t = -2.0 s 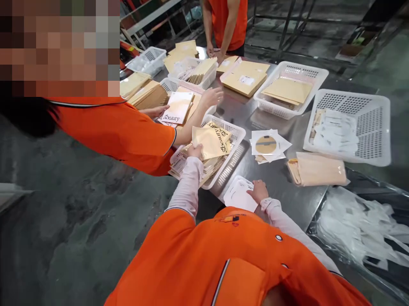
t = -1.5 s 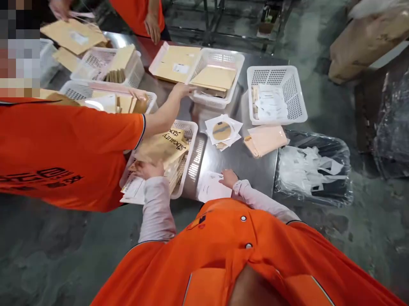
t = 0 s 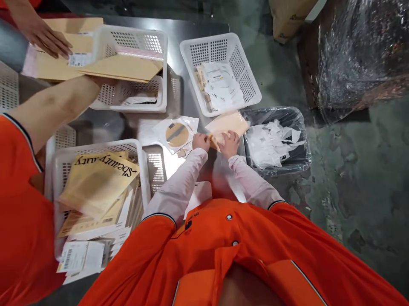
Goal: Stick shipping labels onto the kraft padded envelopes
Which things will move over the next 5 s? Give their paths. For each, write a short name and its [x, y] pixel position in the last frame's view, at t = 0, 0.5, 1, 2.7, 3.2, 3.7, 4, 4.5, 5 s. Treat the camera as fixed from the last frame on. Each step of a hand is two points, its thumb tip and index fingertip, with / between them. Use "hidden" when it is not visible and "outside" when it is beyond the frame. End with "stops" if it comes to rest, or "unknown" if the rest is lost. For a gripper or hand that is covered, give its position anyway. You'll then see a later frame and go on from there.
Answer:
stack of yellow sbeauty envelopes: hidden hidden hidden [217, 141] [214, 145] [194, 175] [188, 170] [188, 170] [199, 175]
left hand: [206, 138]/[208, 139] [215, 140]/[216, 142] [214, 142]/[213, 141] unknown
right hand: [218, 143]/[221, 135] [221, 141]/[221, 134] [221, 141]/[221, 132] [216, 152]/[223, 146] [218, 150]/[225, 140] [222, 147]/[230, 145] [223, 143]/[223, 137] [221, 143]/[219, 144] [210, 174]/[213, 169]

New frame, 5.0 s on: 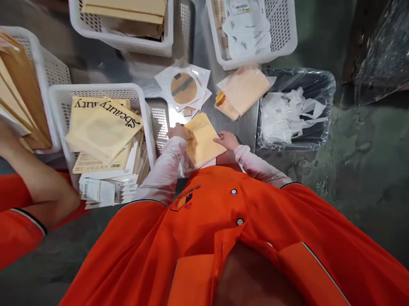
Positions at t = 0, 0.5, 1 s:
stack of yellow sbeauty envelopes: [203, 139] [214, 123] [224, 135]
left hand: [191, 139]/[183, 130] [207, 122]/[203, 118] [186, 100]/[180, 96]
right hand: [215, 139]/[219, 135] [232, 136]/[229, 131] [212, 153]/[210, 150]

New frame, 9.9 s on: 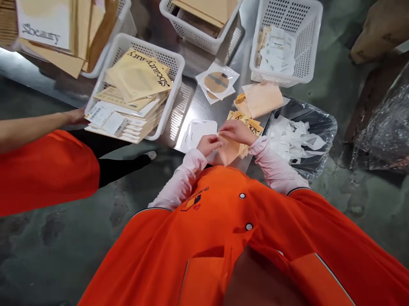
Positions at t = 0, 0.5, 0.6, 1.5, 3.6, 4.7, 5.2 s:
yellow sbeauty envelope: [231, 146] [232, 119] [222, 122] [133, 76] [134, 71] stops
clear packet with round tan patch: [217, 81] [217, 81] [217, 81] [217, 81] [217, 81] [220, 128] [213, 129]
white rounded card: [199, 133] [199, 133] [199, 133] [199, 133] hidden [230, 113] [222, 112]
right hand: [218, 132]/[219, 134] [250, 93]/[248, 101] [228, 91]/[230, 101] [212, 125]/[211, 126] unknown

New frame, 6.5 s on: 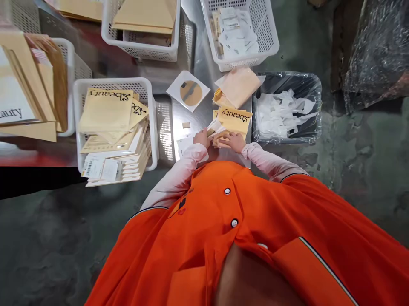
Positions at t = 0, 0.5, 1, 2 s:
yellow sbeauty envelope: [233, 123] [230, 126] [225, 130] [217, 125]
clear packet with round tan patch: [216, 132] [214, 139] [214, 140] hidden
white rounded card: [216, 127] [214, 135] [214, 138] hidden
left hand: [213, 136]/[207, 132] [208, 144]/[208, 138] [210, 143]/[210, 140] [208, 126]/[208, 124]
right hand: [229, 144]/[219, 141] [223, 139]/[224, 142] [217, 131]/[216, 134] [204, 141]/[204, 147]

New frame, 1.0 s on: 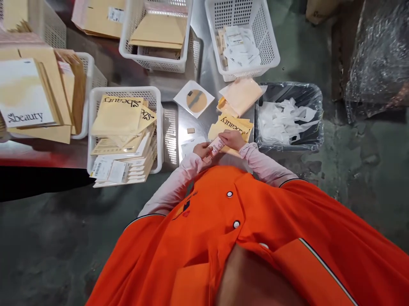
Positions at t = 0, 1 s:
yellow sbeauty envelope: [228, 135] [220, 131]
left hand: [213, 148]/[213, 145] [212, 131]/[212, 130]
right hand: [220, 137]/[219, 140] [207, 146]/[207, 151]

